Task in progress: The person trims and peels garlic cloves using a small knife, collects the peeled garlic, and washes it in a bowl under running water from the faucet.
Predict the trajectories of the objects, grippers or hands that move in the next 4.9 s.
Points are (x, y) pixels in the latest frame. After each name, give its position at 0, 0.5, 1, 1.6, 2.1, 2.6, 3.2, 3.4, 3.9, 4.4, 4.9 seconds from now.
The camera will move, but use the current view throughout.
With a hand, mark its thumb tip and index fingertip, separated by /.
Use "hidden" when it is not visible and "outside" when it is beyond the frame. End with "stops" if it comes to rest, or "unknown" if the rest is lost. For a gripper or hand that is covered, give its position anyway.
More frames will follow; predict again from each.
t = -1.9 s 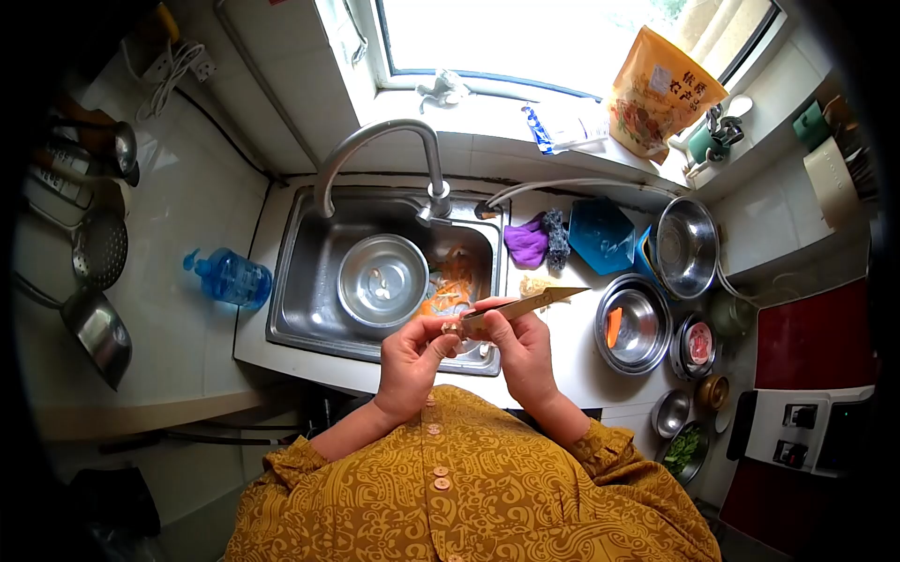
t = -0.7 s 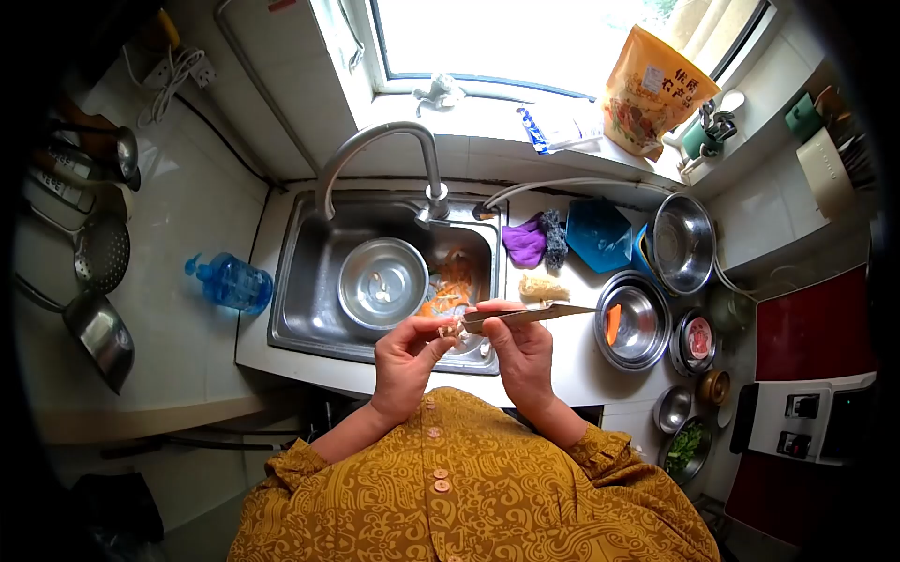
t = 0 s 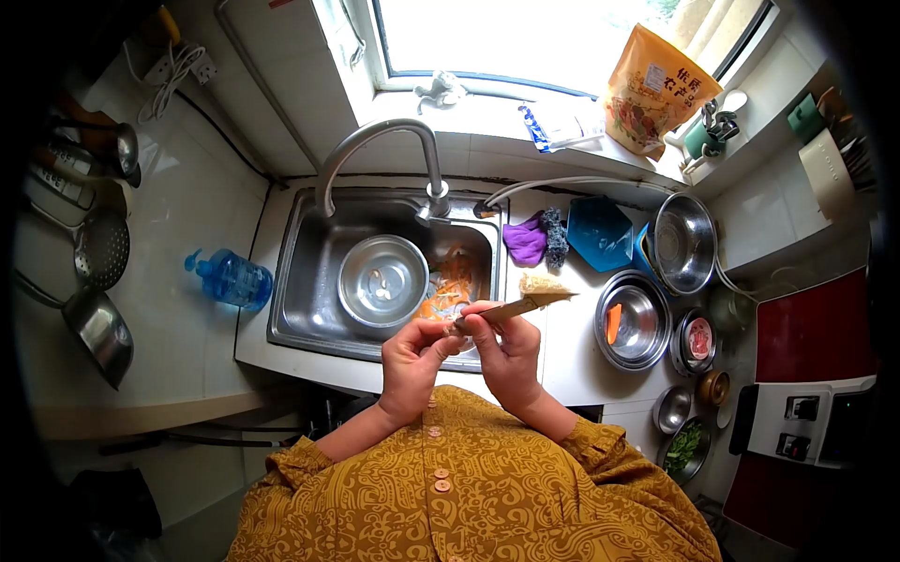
small knife: (510, 311) (527, 308) (505, 300) (509, 302) (512, 320) (500, 300) (511, 302) (509, 302) (503, 302) (482, 305) (490, 296)
single garlic clove: (453, 329) (440, 320) (447, 329) (440, 330) (436, 325) (442, 336) (454, 343) (454, 339) (439, 331) (438, 326) (425, 324)
left hand: (455, 338)/(455, 329) (438, 323)/(446, 303) (451, 334)/(448, 327) (455, 338)/(454, 322) (439, 329)/(428, 314) (454, 347)/(447, 317) (457, 356)/(457, 328) (448, 341)/(451, 327) (434, 330)/(430, 322) (426, 321)/(430, 309) (380, 297)/(391, 302)
right hand: (471, 319)/(469, 311) (491, 315)/(485, 298) (476, 317)/(466, 310) (482, 311)/(470, 308) (476, 335)/(469, 324) (466, 324)/(463, 312) (488, 314)/(474, 312) (490, 310)/(476, 310) (480, 327)/(471, 324) (454, 341)/(461, 332) (475, 315)/(481, 319)

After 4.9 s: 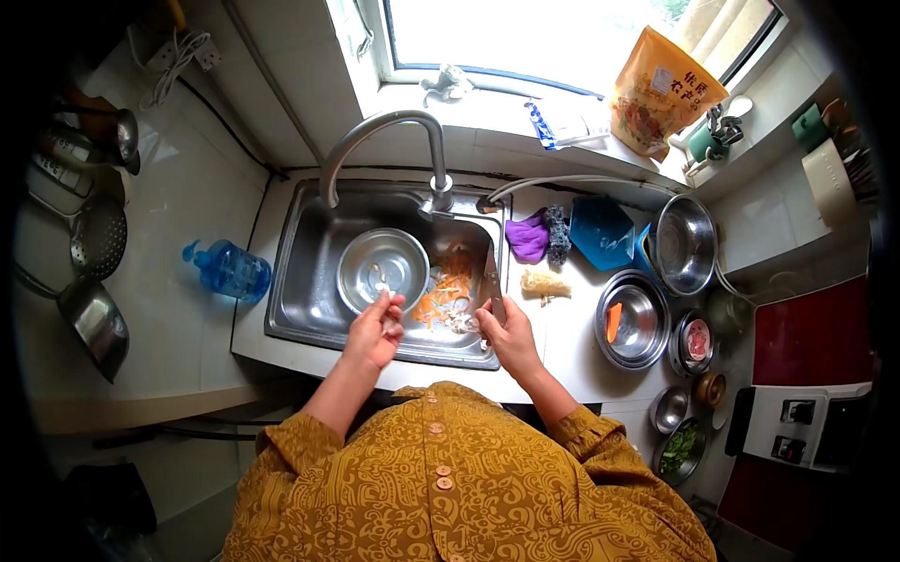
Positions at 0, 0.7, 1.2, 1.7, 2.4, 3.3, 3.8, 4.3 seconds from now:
small knife: (495, 292) (480, 285) (538, 300) (536, 304) (528, 302) (525, 295) (512, 302) (510, 302)
single garlic clove: (430, 319) (414, 317) (444, 319) (449, 318) (469, 319) (465, 308) (444, 314) (452, 324)
left hand: (382, 290)/(393, 296) (414, 318)/(417, 295) (444, 314)/(460, 307) (440, 313)/(451, 302) (466, 331)/(461, 323) (464, 317)/(464, 299) (423, 303)/(444, 302) (454, 333)/(452, 309)
right hand: (480, 311)/(485, 315) (481, 298)/(484, 301) (538, 296)/(528, 297) (519, 318)/(517, 297) (496, 312)/(505, 295) (497, 299)/(502, 290) (477, 315)/(483, 304) (478, 315)/(489, 298)

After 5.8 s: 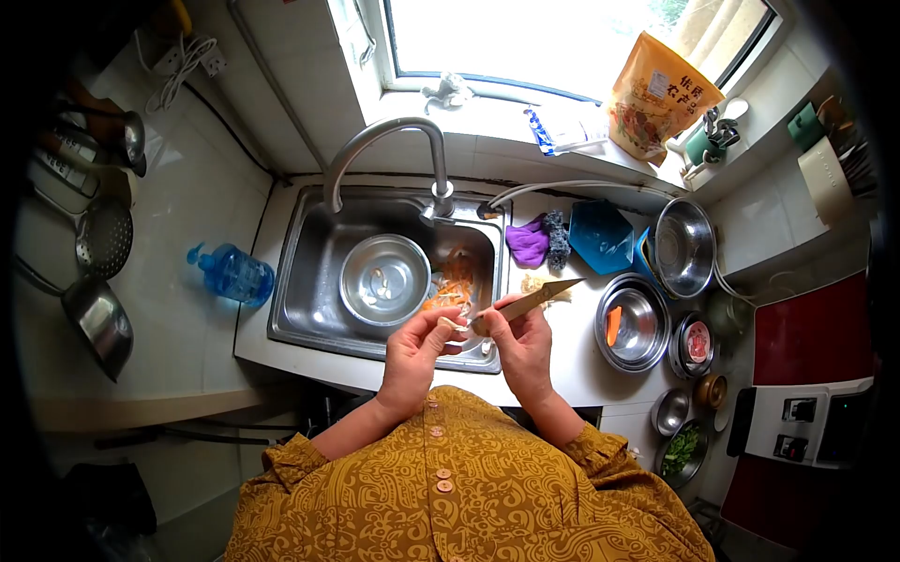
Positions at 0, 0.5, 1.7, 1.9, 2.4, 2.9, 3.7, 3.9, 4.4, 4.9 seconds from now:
small knife: (522, 305) (508, 300) (526, 294) (526, 294) (528, 298) (532, 300) (523, 307) (519, 305) (478, 306) (478, 305)
left hand: (445, 323)/(457, 311) (460, 340)/(458, 300) (453, 318)/(452, 315) (456, 318)/(460, 310) (465, 328)/(465, 321) (462, 332)/(458, 315) stops
right hand: (489, 316)/(497, 306) (479, 314)/(484, 303) (510, 295)/(508, 293) (505, 298)/(505, 294) (506, 301)/(507, 296) (503, 306)/(508, 296) (488, 316)/(494, 309) (490, 316)/(494, 309) (467, 334)/(466, 330) (467, 333)/(471, 334)

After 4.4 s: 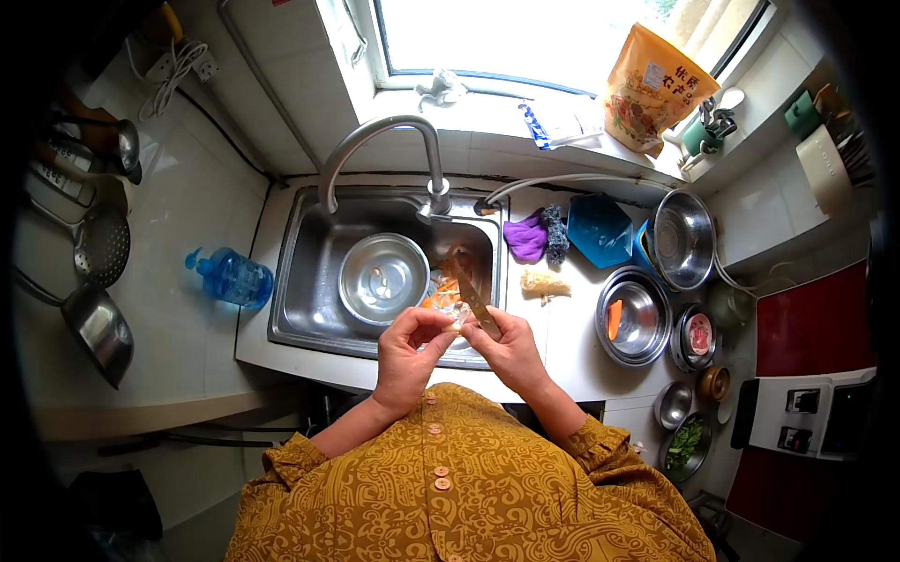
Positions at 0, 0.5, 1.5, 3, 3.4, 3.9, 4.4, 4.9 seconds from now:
small knife: (475, 303) (476, 303) (464, 299) (431, 320) (437, 321) (478, 313) (482, 342) (489, 354)
single garlic clove: (453, 326) (457, 325) (383, 308) (420, 306) (424, 308) (438, 312) hidden hidden
left hand: (451, 335)/(447, 323) (457, 335)/(461, 319) (377, 305)/(380, 301) (413, 312)/(421, 298) (419, 313)/(425, 300) (434, 314)/(441, 303) (379, 294)/(382, 292) (367, 294)/(364, 285)
right hand: (465, 332)/(465, 328) (465, 331)/(470, 332) (450, 316)/(464, 320) (446, 340)/(438, 309) (456, 338)/(448, 307) (469, 316)/(471, 300) (485, 341)/(483, 333) (493, 358)/(490, 345)

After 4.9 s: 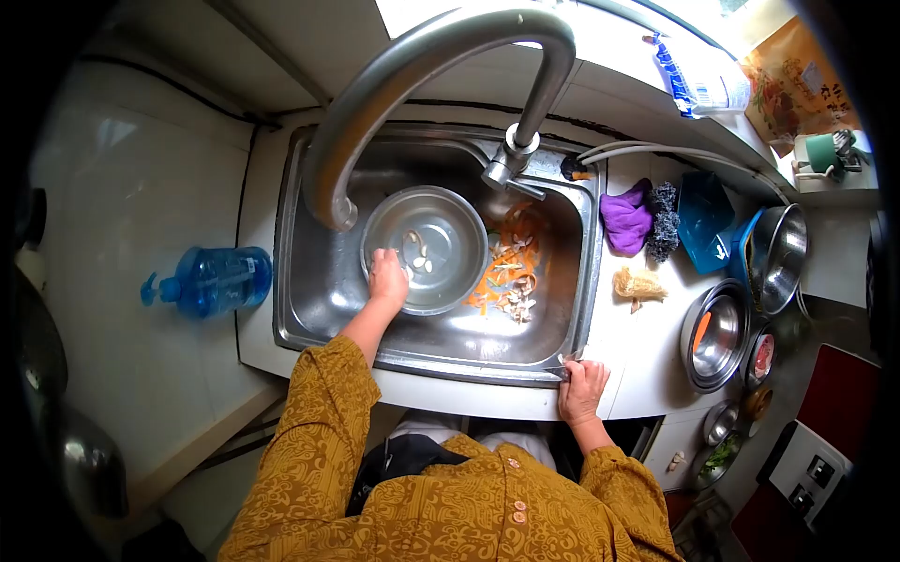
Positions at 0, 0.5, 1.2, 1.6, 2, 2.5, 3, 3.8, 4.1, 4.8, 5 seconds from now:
small knife: (564, 374) (563, 374) (562, 374) (563, 374) (563, 375) (562, 374) (563, 374) (470, 321) (492, 313) (517, 373) (520, 369)
handful of peeled garlic cloves: (419, 254) (420, 276) (430, 284) (443, 277) (446, 280) (451, 283) (434, 261) (455, 300) (441, 322) hidden hidden
small strip of carrot peel: hidden hidden hidden (435, 289) (437, 291) (439, 293) (430, 277) (457, 317) (464, 322) hidden hidden
left hand: (400, 270)/(395, 258) (409, 259)/(410, 252) (410, 267)/(412, 267) (425, 262)/(431, 258) (463, 274)/(458, 270) (456, 263)/(460, 278) (427, 243)/(448, 240) (438, 290)/(457, 284) (426, 301)/(440, 298) (430, 271)/(434, 261) (434, 276)/(439, 267)
right hand: (567, 377)/(568, 364) (567, 375)/(568, 364) (566, 377)/(567, 364) (568, 378)/(568, 365) (568, 379)/(568, 365) (567, 378)/(568, 365) (568, 379)/(569, 365) (454, 329)/(468, 314) (465, 329)/(464, 327) (523, 364)/(522, 358) (525, 364)/(524, 360)

